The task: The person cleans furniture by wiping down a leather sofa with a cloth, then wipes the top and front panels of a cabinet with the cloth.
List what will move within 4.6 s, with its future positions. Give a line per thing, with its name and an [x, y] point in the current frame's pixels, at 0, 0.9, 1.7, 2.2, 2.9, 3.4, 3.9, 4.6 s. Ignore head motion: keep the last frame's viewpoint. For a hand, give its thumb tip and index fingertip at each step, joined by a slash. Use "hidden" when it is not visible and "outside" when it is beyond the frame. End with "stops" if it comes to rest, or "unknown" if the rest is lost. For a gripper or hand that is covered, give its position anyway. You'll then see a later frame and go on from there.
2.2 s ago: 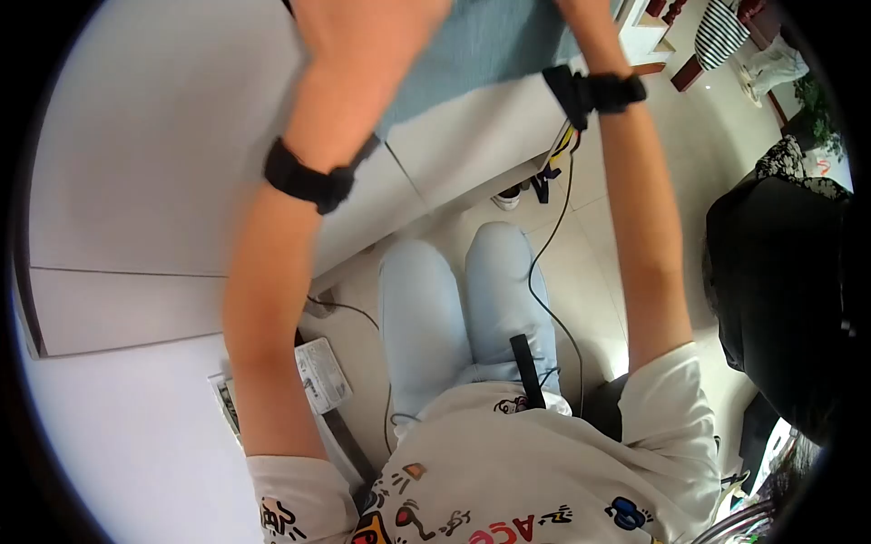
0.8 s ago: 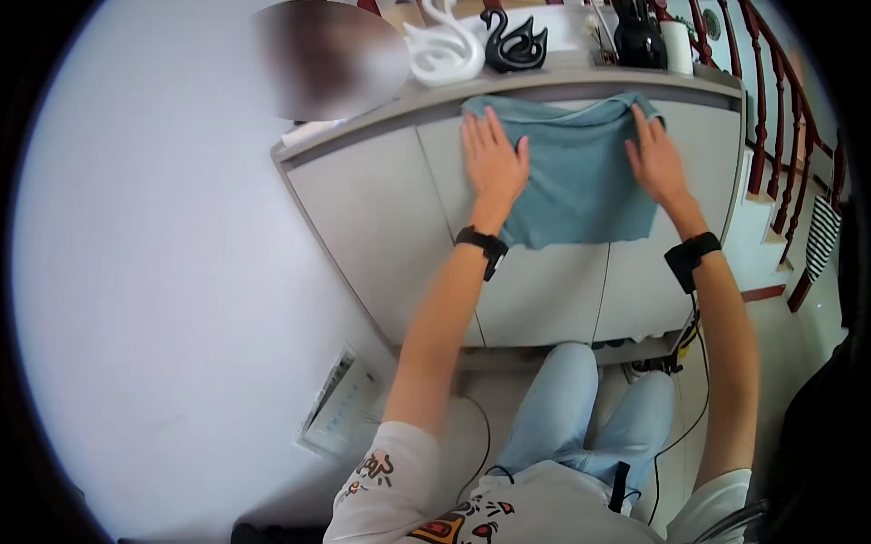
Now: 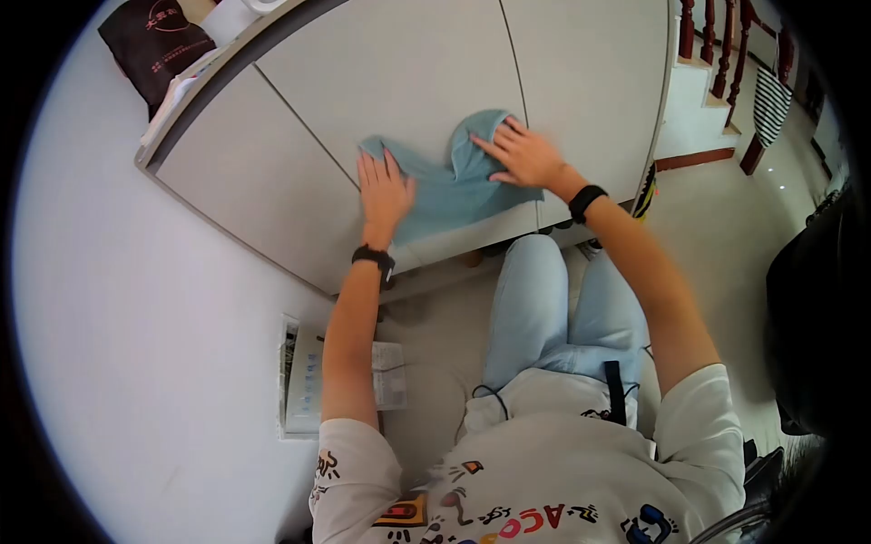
teal cleaning cloth: [452, 190] [355, 108] [242, 166] [363, 268] [302, 173] [346, 85] [492, 27] [630, 20]
left hand: [411, 179]/[385, 153] [300, 110]/[245, 111] [195, 166]/[165, 173] [341, 274]/[321, 266] [261, 174]/[223, 163] [284, 68]/[261, 39] outside outside
right hand: [493, 175]/[472, 136] [413, 54]/[368, 27] [253, 108]/[217, 97] [367, 249]/[352, 244] [307, 136]/[274, 113] [354, 39]/outside outside outside

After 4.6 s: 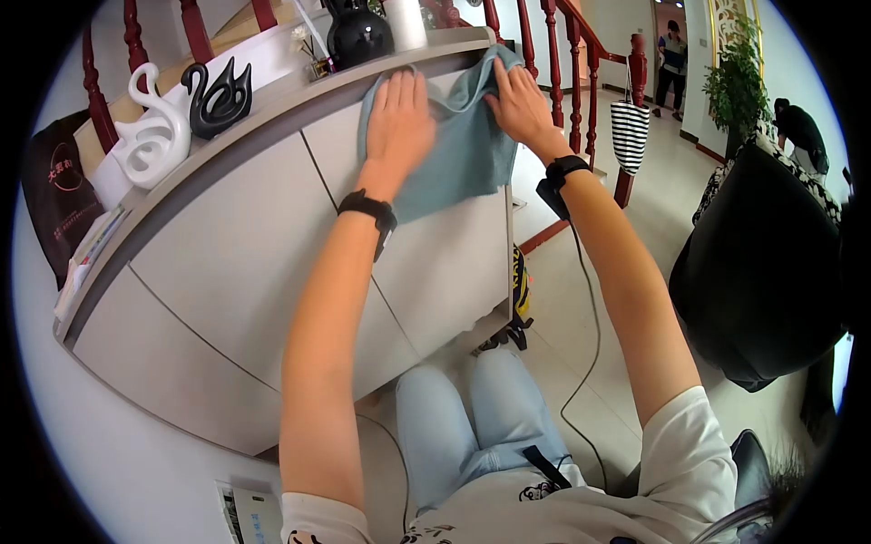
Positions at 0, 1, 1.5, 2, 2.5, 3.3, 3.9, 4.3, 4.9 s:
teal cleaning cloth: [456, 147] [486, 239] [386, 203] [258, 242] [194, 287] [138, 351] [209, 247] [207, 238] [189, 235]
left hand: [425, 113]/[419, 76] [468, 215]/[471, 188] [350, 171]/[330, 127] [203, 233]/[174, 209] [124, 292]/[103, 280] [88, 345]/[73, 331] [155, 225]/[127, 209] [145, 222]/[134, 210] [140, 229]/[127, 219]
right hand: [487, 95]/[497, 58] [516, 215]/[518, 186] [435, 146]/[426, 102] [291, 162]/[284, 126] [207, 227]/[192, 189] [127, 303]/[102, 281] [197, 186]/[200, 134] [200, 180]/[209, 153] [193, 178]/[201, 157]

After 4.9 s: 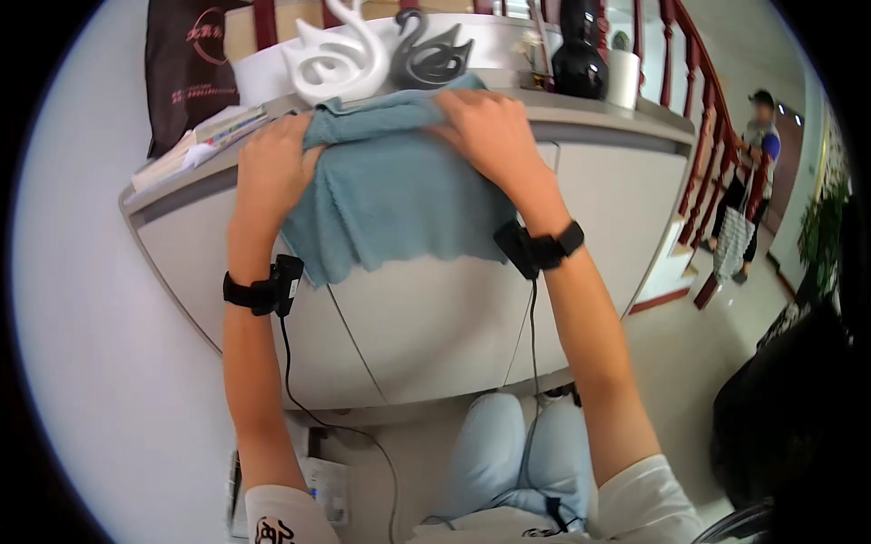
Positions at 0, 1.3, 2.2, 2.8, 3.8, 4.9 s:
teal cleaning cloth: [395, 184] [373, 119] [357, 133] [334, 115] [337, 121] [350, 101]
left hand: [323, 144]/[309, 125] [319, 127]/[303, 125] [311, 120]/[299, 116] [296, 134]/[285, 125] [307, 126]/[297, 113] [308, 134]/[302, 121]
right hand: [429, 127]/[451, 111] [421, 140]/[434, 107] [380, 114]/[410, 104] [371, 122]/[400, 105] [369, 119]/[388, 111] [407, 118]/[424, 96]

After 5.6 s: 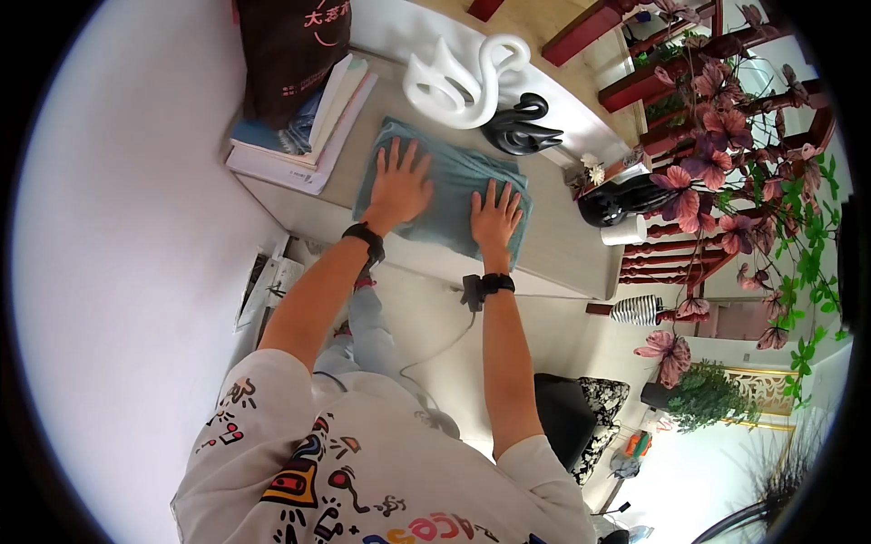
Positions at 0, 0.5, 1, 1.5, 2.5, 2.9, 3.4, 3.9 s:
teal cleaning cloth: [450, 190] [448, 186] [450, 185] [450, 182] [437, 194] [438, 190] [419, 189] [409, 183]
left hand: [428, 182]/[425, 155] [420, 180]/[412, 173] [420, 188]/[415, 174] [424, 180]/[419, 154] [387, 228]/[382, 221] [402, 183]/[401, 157] [381, 166]/[378, 143] [368, 156]/[367, 126]
right hand: [474, 196]/[493, 182] [485, 201]/[491, 204] [475, 211]/[488, 201] [466, 206]/[487, 187] [472, 253]/[475, 248] [470, 212]/[485, 195] [443, 196]/[465, 180] [381, 157]/[386, 144]

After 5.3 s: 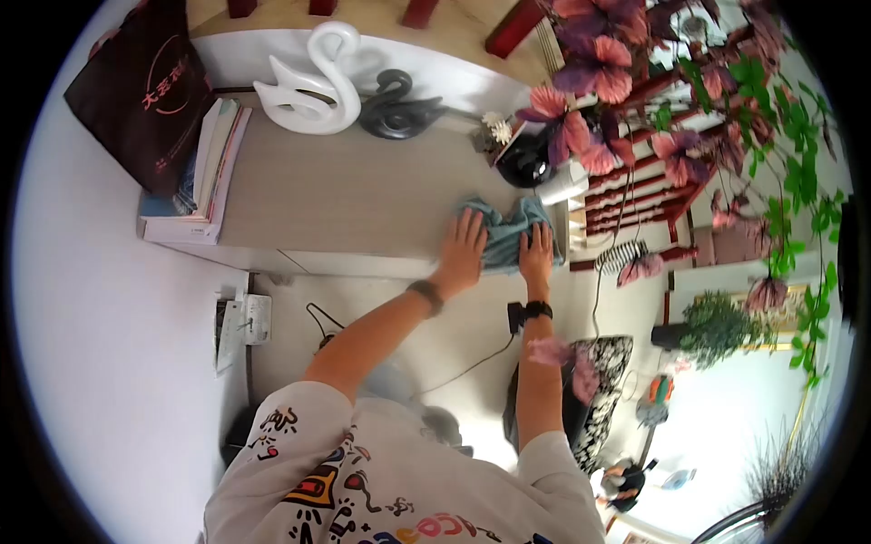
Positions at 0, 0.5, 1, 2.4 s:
teal cleaning cloth: [504, 235] [490, 241] [453, 208] [304, 221]
left hand: [483, 263]/[484, 230] [468, 256]/[455, 226] [446, 167]/[441, 143] [265, 246]/[259, 227]
right hand: [524, 237]/[536, 224] [502, 272]/[508, 255] [448, 191]/[450, 183] [328, 229]/[336, 211]

